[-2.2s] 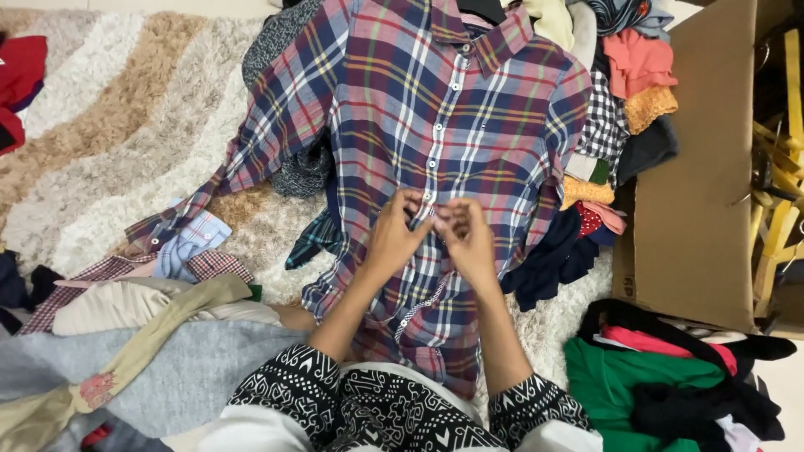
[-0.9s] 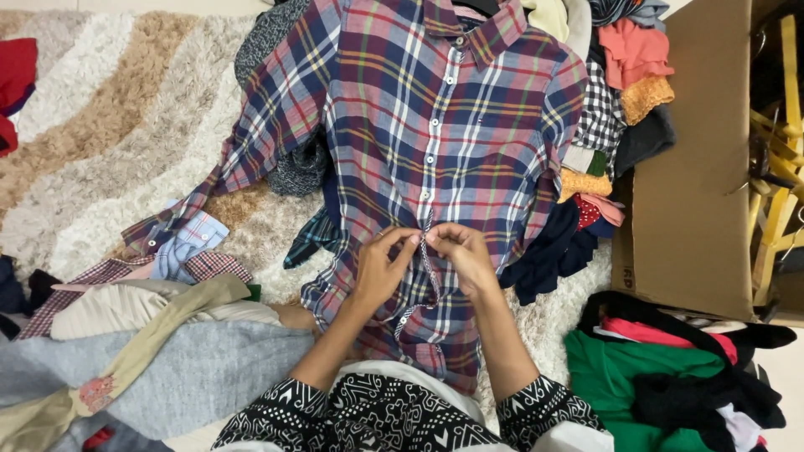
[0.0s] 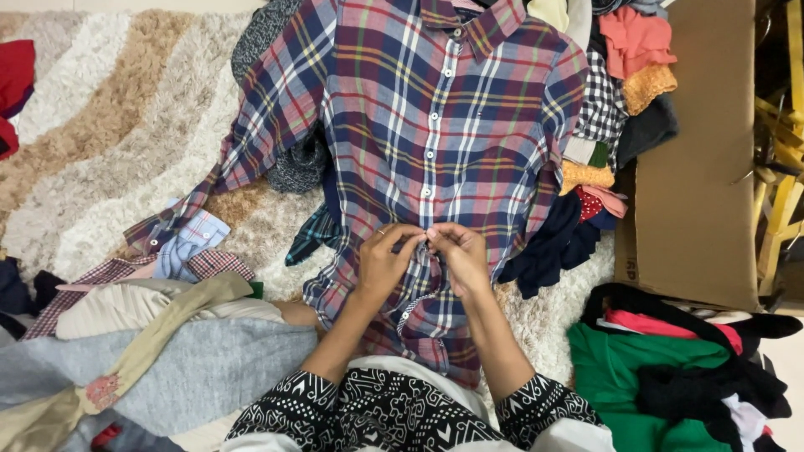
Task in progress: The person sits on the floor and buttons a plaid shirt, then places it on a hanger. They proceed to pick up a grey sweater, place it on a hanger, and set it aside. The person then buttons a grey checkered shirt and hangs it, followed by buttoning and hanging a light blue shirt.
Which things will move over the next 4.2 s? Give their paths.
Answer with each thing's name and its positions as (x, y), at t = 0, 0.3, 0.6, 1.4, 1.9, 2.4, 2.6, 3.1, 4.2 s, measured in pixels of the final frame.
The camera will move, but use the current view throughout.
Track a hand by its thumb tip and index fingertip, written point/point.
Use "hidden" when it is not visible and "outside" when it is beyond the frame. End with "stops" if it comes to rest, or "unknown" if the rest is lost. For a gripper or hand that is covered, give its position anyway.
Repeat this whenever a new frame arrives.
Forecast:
left hand: (423, 235)/(424, 233) (424, 233)/(424, 229) (419, 231)/(420, 227) (414, 281)/(406, 253) (416, 272)/(415, 268) (411, 276)/(409, 268) (410, 276)/(407, 270) (408, 275)/(413, 268) (412, 274)/(416, 273)
right hand: (427, 230)/(427, 226) (428, 230)/(427, 228) (425, 232)/(425, 230) (433, 273)/(432, 267) (424, 274)/(428, 269) (416, 278)/(419, 267) (415, 279)/(419, 267) (413, 274)/(418, 262) (420, 268)/(430, 261)

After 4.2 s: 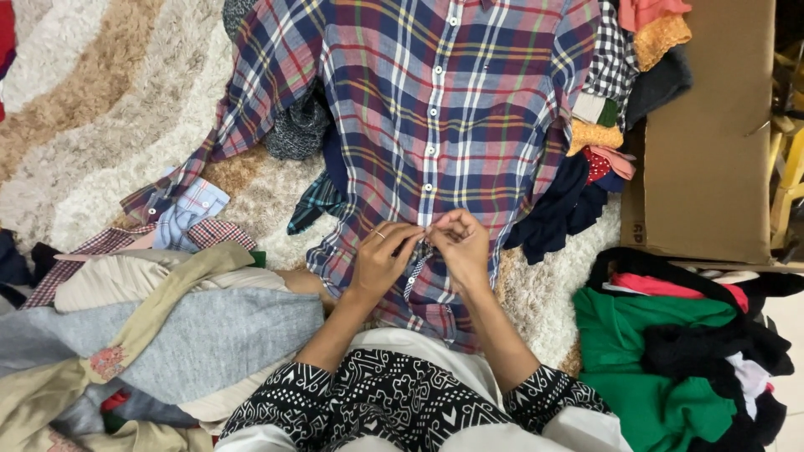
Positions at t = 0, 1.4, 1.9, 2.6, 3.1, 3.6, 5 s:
left hand: (419, 235)/(423, 233) (423, 243)/(408, 226) (395, 281)/(390, 274) (412, 269)/(410, 263) (415, 269)/(407, 264) (409, 265)/(407, 260) (412, 265)/(413, 264)
right hand: (426, 230)/(436, 222) (421, 244)/(435, 226) (441, 278)/(447, 261) (422, 266)/(430, 264) (421, 263)/(423, 262) (412, 266)/(416, 264) (416, 260)/(422, 254)

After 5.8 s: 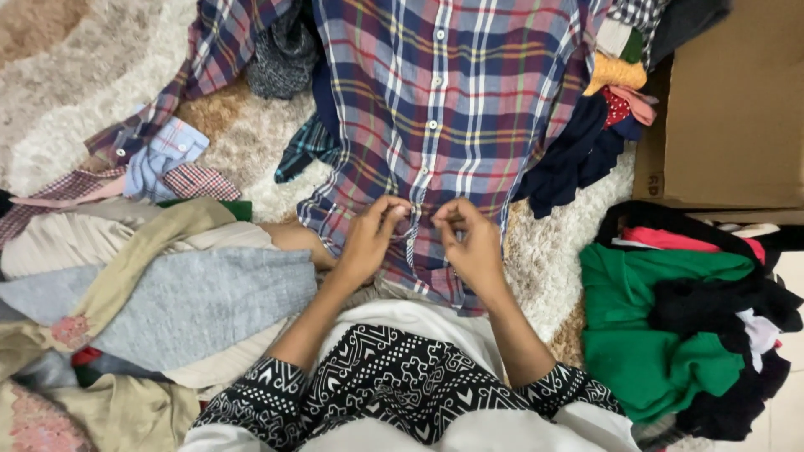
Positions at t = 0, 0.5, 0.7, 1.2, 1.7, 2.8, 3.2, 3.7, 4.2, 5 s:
left hand: (401, 209)/(409, 210) (389, 251)/(391, 244) (391, 255)/(388, 251) (405, 256)/(404, 252) (413, 253)/(412, 240) (403, 252)/(403, 242) (410, 252)/(409, 244) (412, 245)/(413, 238) (410, 240)/(411, 236) (404, 218)/(410, 219)
right hand: (436, 224)/(437, 219) (408, 252)/(412, 247) (406, 256)/(407, 252) (406, 255)/(408, 245) (411, 248)/(416, 236) (406, 249)/(411, 234) (409, 248)/(415, 235) (419, 241)/(428, 227) (415, 242)/(437, 232) (444, 266)/(441, 253)

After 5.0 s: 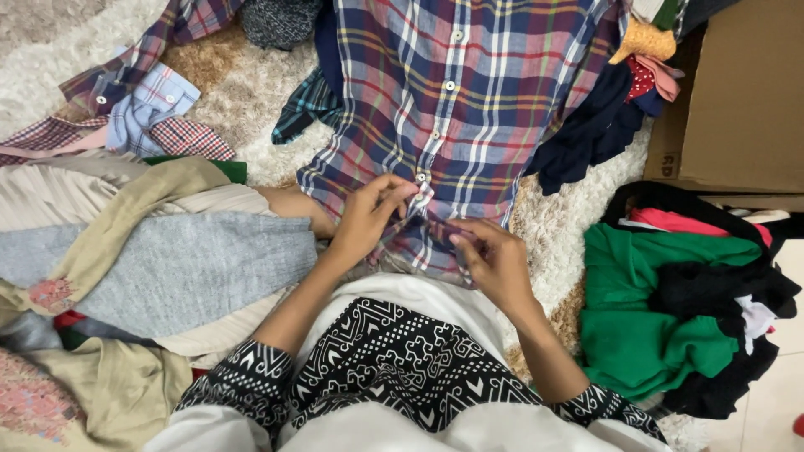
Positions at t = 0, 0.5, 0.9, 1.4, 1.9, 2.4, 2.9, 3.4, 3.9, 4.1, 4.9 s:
plaid shirt: (457, 44) (455, 39) (457, 29) (452, 17) outside outside (193, 46) (63, 101) outside outside outside
left hand: (409, 188)/(415, 190) (357, 174)/(363, 171) outside outside outside outside outside outside outside outside outside
right hand: (449, 241)/(446, 228) (473, 176)/(471, 161) outside outside outside outside outside outside outside unknown

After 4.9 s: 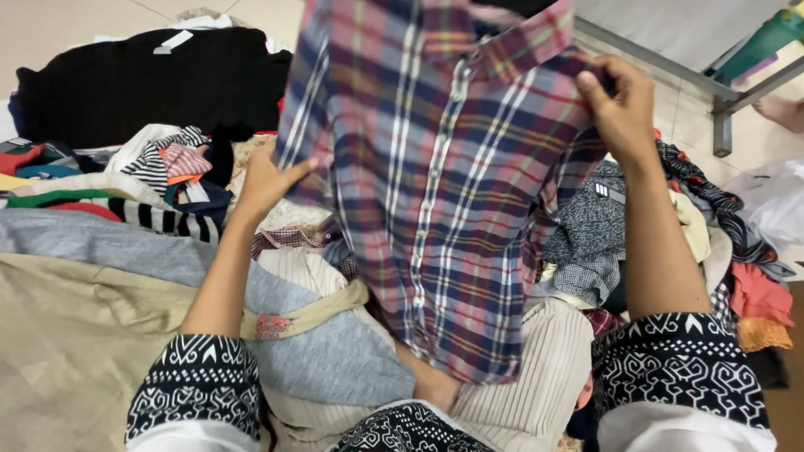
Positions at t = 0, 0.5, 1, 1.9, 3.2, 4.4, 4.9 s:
plaid shirt: (433, 188) (432, 148) (428, 127) (416, 180) (412, 182) (339, 153) (342, 146)
black hanger: (509, 6) hidden hidden (525, 62) (511, 65) (409, 39) (414, 61)
left hand: (318, 161)/(303, 156) (361, 208)/(320, 173) (271, 161)/(272, 156) (298, 147)/(282, 158) (291, 150)/(293, 147) (237, 116)/(233, 105) (250, 124)/(246, 127)
right hand: (581, 78)/(575, 76) (577, 62)/(581, 62) (620, 44)/(627, 44) (550, 122)/(556, 118) (533, 102)/(537, 102) (439, 84)/(440, 75) (434, 267)/(435, 246)

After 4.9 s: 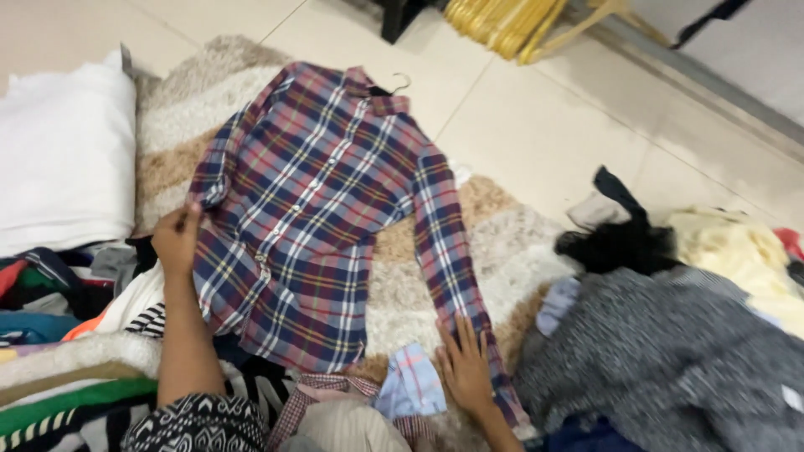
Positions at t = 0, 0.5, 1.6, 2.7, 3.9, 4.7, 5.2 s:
plaid shirt: (314, 207) (324, 194) (314, 180) stops
grey knit sweater: (672, 370) (672, 370) (652, 327) (631, 314) (650, 357) (640, 356) (630, 372)
left hand: (196, 205)/(193, 204) (256, 271)/(259, 266) (633, 392)/(567, 330) (468, 425)/(463, 401) (660, 324)/(619, 291) (686, 304)/(642, 284) (655, 337)/(632, 306)
right hand: (439, 350)/(437, 321) (485, 414)/(484, 421) (785, 421)/outside (779, 426)/(789, 434) outside outside outside

